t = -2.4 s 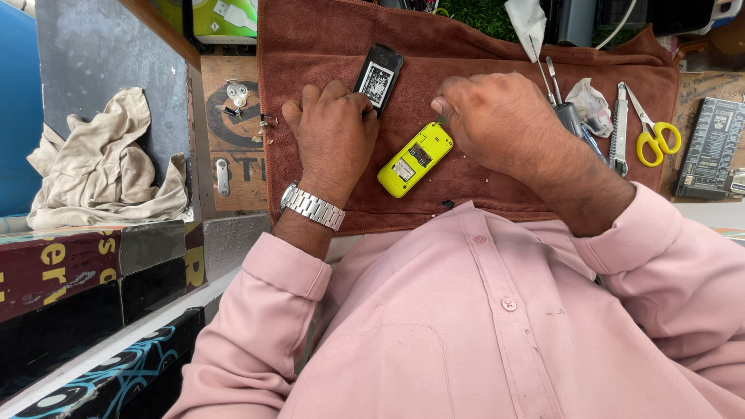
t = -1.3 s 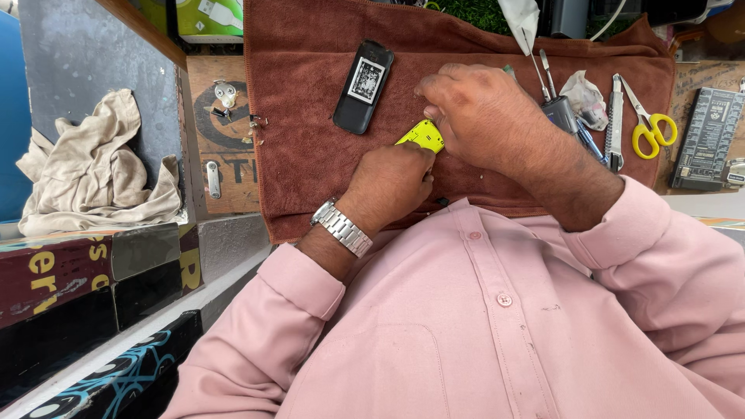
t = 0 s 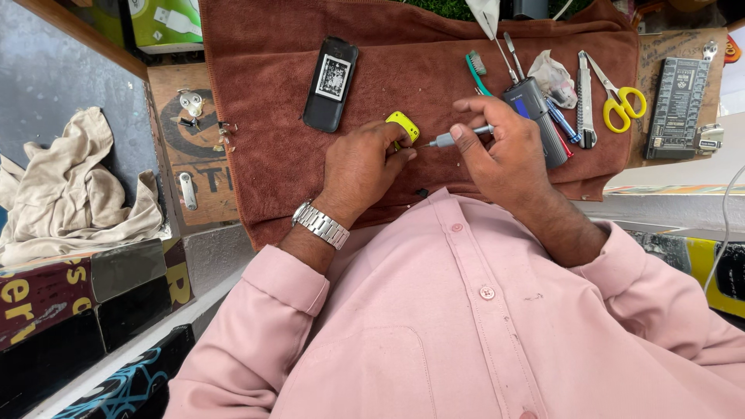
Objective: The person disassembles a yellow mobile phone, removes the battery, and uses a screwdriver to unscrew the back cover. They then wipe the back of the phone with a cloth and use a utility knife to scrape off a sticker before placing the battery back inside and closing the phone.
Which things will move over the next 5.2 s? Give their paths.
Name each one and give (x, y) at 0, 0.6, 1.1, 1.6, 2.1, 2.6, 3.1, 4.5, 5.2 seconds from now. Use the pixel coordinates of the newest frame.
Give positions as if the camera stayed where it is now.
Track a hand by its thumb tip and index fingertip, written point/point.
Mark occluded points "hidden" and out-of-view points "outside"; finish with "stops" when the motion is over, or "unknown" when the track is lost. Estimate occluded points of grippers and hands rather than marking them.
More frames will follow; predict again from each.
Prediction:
gray precision screwdriver: (459, 136) (452, 137) (452, 136) (440, 134) (422, 128) (416, 122) hidden hidden hidden
left hand: (417, 156)/(404, 144) (417, 158)/(402, 146) (416, 157)/(403, 146) (417, 159)/(404, 142) (410, 170)/(409, 128) (409, 158)/(390, 117) stops
right hand: (456, 130)/(459, 108) (450, 134)/(450, 110) (452, 132)/(450, 110) (443, 141)/(433, 114) (438, 136)/(414, 117) (423, 123)/(416, 101) (431, 126)/(413, 92) (423, 138)/(421, 129) (419, 125)/(430, 122)

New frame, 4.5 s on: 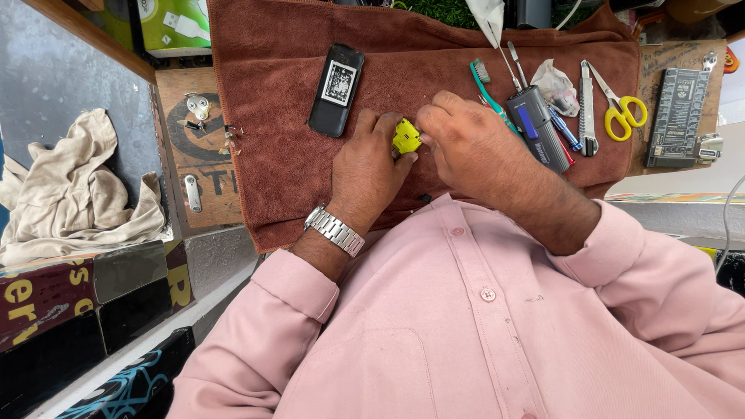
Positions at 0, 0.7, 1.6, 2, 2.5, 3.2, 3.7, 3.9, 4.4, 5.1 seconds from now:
crumpled white wiping cloth: (555, 87) (555, 87) (555, 87) (553, 82) (578, 67) (434, 135) (433, 137) (431, 142) (423, 151) (416, 164)
left hand: (415, 160)/(397, 121) (414, 160)/(397, 120) (413, 162)/(400, 114) (418, 152)/(398, 112) (421, 153)/(406, 111) (414, 134)/(408, 121) (411, 134)/(407, 121) (411, 135)/(405, 123) (403, 128)/(400, 117) (391, 121)/(389, 116)
right hand: (428, 140)/(426, 131) (424, 128)/(435, 124) (459, 123)/(480, 131) (569, 73)/(579, 66) (602, 61)/(596, 85) (433, 122)/(425, 115) (429, 124)/(425, 121) (424, 124)/(424, 123) (417, 131)/(418, 134) (412, 152)/(422, 159)

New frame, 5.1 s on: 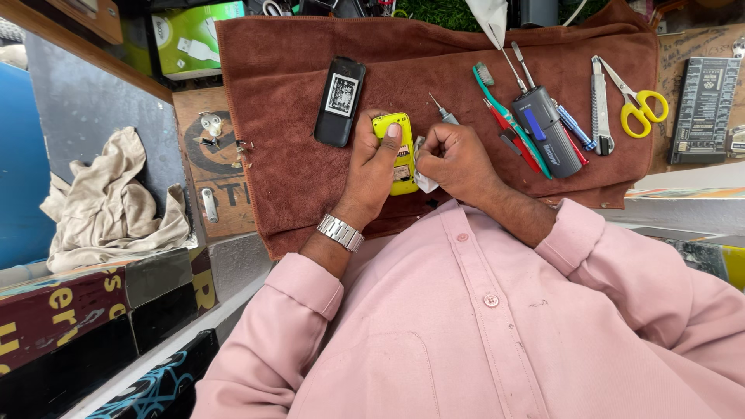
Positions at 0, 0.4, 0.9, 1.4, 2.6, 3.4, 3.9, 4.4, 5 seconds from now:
crumpled white wiping cloth: (424, 168) (423, 170) (421, 175) (460, 161) (420, 150) (422, 148) (423, 149) (426, 151) (428, 155)
white squeeze bottle with yellow nozzle: hidden hidden hidden hidden outside (524, 69) hidden hidden hidden
left hand: (396, 127)/(394, 121) (381, 119)/(383, 113) (377, 119)/(376, 112) (438, 155)/(429, 117) (427, 152)/(418, 109) (429, 158)/(410, 106) (429, 158)/(411, 108) (429, 154)/(414, 107) (430, 152)/(422, 111)
right hand: (419, 156)/(429, 162) (420, 171)/(426, 171) (424, 178)/(431, 177) (484, 150)/(480, 151) outside (521, 82)/(493, 69) unknown

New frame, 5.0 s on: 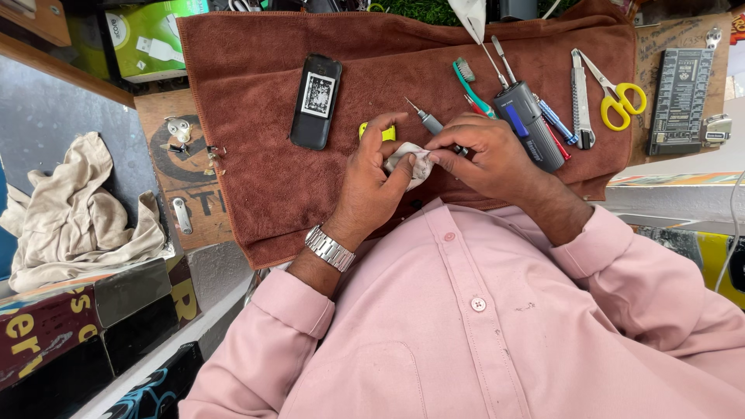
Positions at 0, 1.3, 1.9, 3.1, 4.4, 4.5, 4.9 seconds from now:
yellow mobile phone: (378, 154) (388, 151) (382, 152) (379, 152) (374, 135) stops
crumpled white wiping cloth: (410, 163) (421, 171) (415, 176) (409, 197) (406, 193) stops
left hand: (413, 158)/(403, 116) (390, 138)/(388, 133) (385, 135)/(385, 131) (379, 134)/(381, 135) (369, 118)/(373, 120) (375, 116)/(377, 119) (375, 114)/(376, 117)
right hand: (431, 158)/(431, 148) (410, 145)/(408, 142) (406, 147)/(410, 152) (401, 171)/(402, 171) (405, 170)/(397, 151) (406, 168)/(400, 151) (411, 169)/(404, 154)

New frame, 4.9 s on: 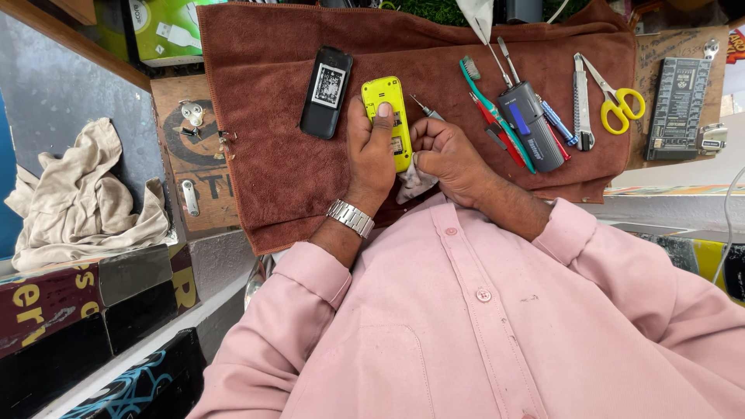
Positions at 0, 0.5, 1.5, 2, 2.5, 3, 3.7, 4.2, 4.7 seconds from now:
yellow mobile phone: (388, 123) (390, 123) (384, 121) (390, 123) (388, 118) (400, 102) stops
crumpled white wiping cloth: (416, 180) (414, 182) (415, 175) (411, 178) (415, 173) (432, 149) (430, 154) (421, 156) (424, 159)
left hand: (386, 105)/(386, 109) (387, 108)/(386, 108) (379, 106)/(380, 109) (387, 105)/(390, 110) (383, 105)/(381, 101) (417, 112)/(404, 101) (418, 116)/(405, 105) (412, 111)/(402, 105) (416, 117)/(404, 101)
right hand: (419, 161)/(412, 146) (417, 161)/(408, 145) (416, 158)/(405, 138) (416, 154)/(412, 143) (422, 150)/(415, 130) (442, 124)/(436, 108) (446, 124)/(436, 115) (435, 134)/(430, 109) (442, 125)/(433, 119)

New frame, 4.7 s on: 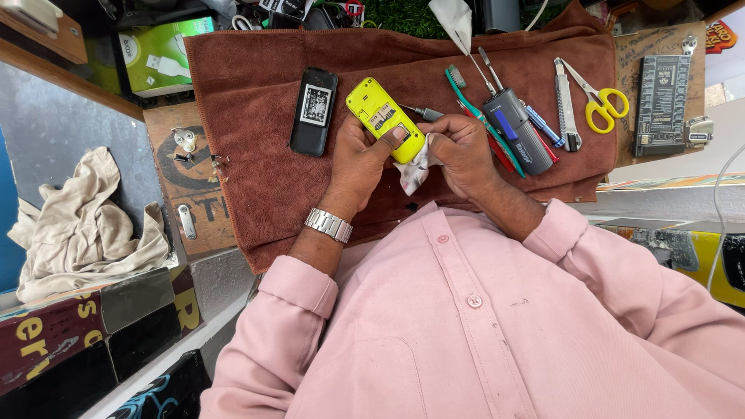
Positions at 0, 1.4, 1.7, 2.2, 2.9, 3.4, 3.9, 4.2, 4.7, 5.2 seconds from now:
yellow mobile phone: (385, 120) (379, 114) (381, 115) (395, 140) (395, 157) (392, 140) (398, 148) (394, 153) (401, 150) (408, 154)
crumpled white wiping cloth: (414, 169) (405, 171) (407, 168) (428, 168) (431, 170) (423, 169) (424, 164) (424, 166) stops
left hand: (402, 129)/(390, 114) (395, 121)/(382, 114) (395, 124)/(351, 95) (386, 132)/(355, 125) (396, 152)/(396, 150) (381, 134)/(390, 139) (391, 140)/(389, 144) (391, 146)/(389, 144) (391, 145)/(387, 147) (396, 147)/(397, 147)
right hand: (429, 135)/(420, 129) (410, 155)/(412, 115) (418, 146)/(414, 118) (439, 142)/(426, 120) (433, 149)/(423, 126) (432, 144)/(433, 141) (433, 139)/(423, 121) (433, 142)/(424, 133) (436, 137)/(426, 125) (429, 146)/(418, 107)

